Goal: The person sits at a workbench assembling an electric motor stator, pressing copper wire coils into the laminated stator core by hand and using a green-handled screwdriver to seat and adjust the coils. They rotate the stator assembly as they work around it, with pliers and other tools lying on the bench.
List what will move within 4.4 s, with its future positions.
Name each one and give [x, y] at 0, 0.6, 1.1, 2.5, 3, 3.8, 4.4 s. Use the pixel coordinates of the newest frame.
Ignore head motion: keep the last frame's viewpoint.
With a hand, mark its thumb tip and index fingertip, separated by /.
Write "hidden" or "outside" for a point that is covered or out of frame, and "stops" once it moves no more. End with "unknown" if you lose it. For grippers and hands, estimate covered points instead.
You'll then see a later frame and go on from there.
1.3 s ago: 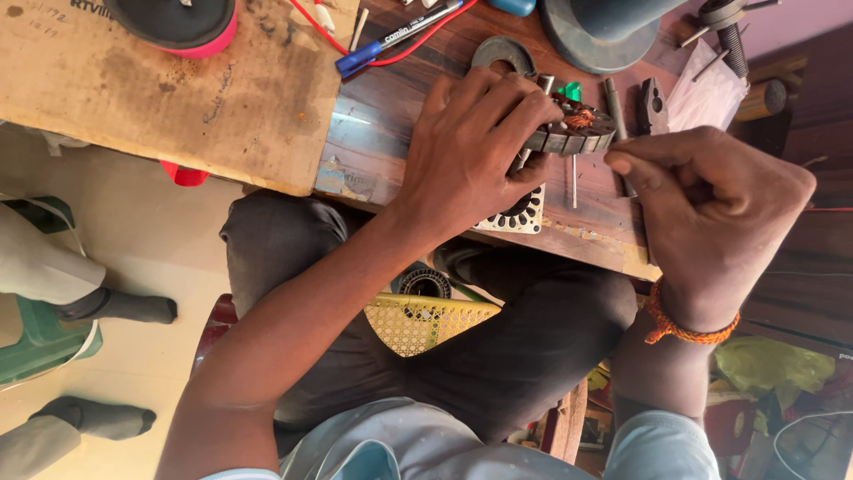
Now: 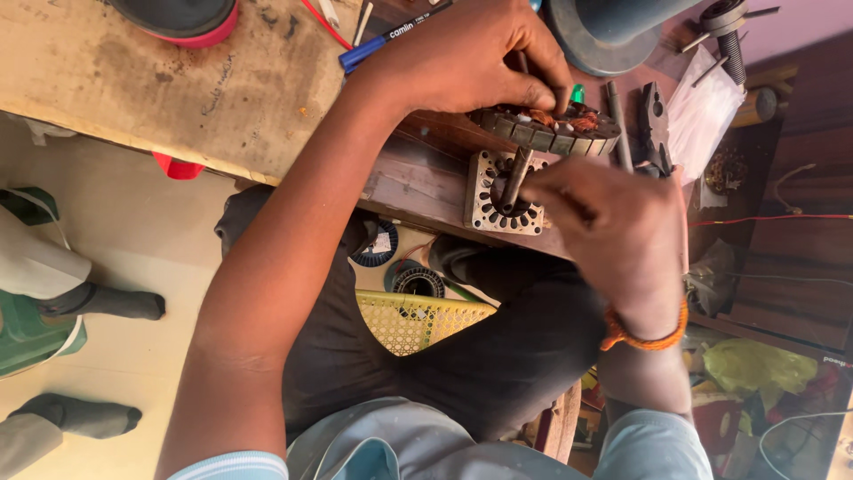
round motor stator with copper coils: [549, 125] [529, 126] [529, 126] [534, 133] [539, 135] [533, 128] [544, 131]
left hand: [545, 106]/[570, 83] outside outside [509, 161]/[539, 119] [541, 162]/[541, 102] [526, 112]/[541, 103] [532, 164]/[549, 115]
right hand: [530, 183]/[535, 180] [502, 211]/[494, 202] [487, 215]/[490, 207] [602, 165]/[608, 170] [572, 64]/[588, 70] [522, 186]/[532, 173] [597, 187]/[599, 180]

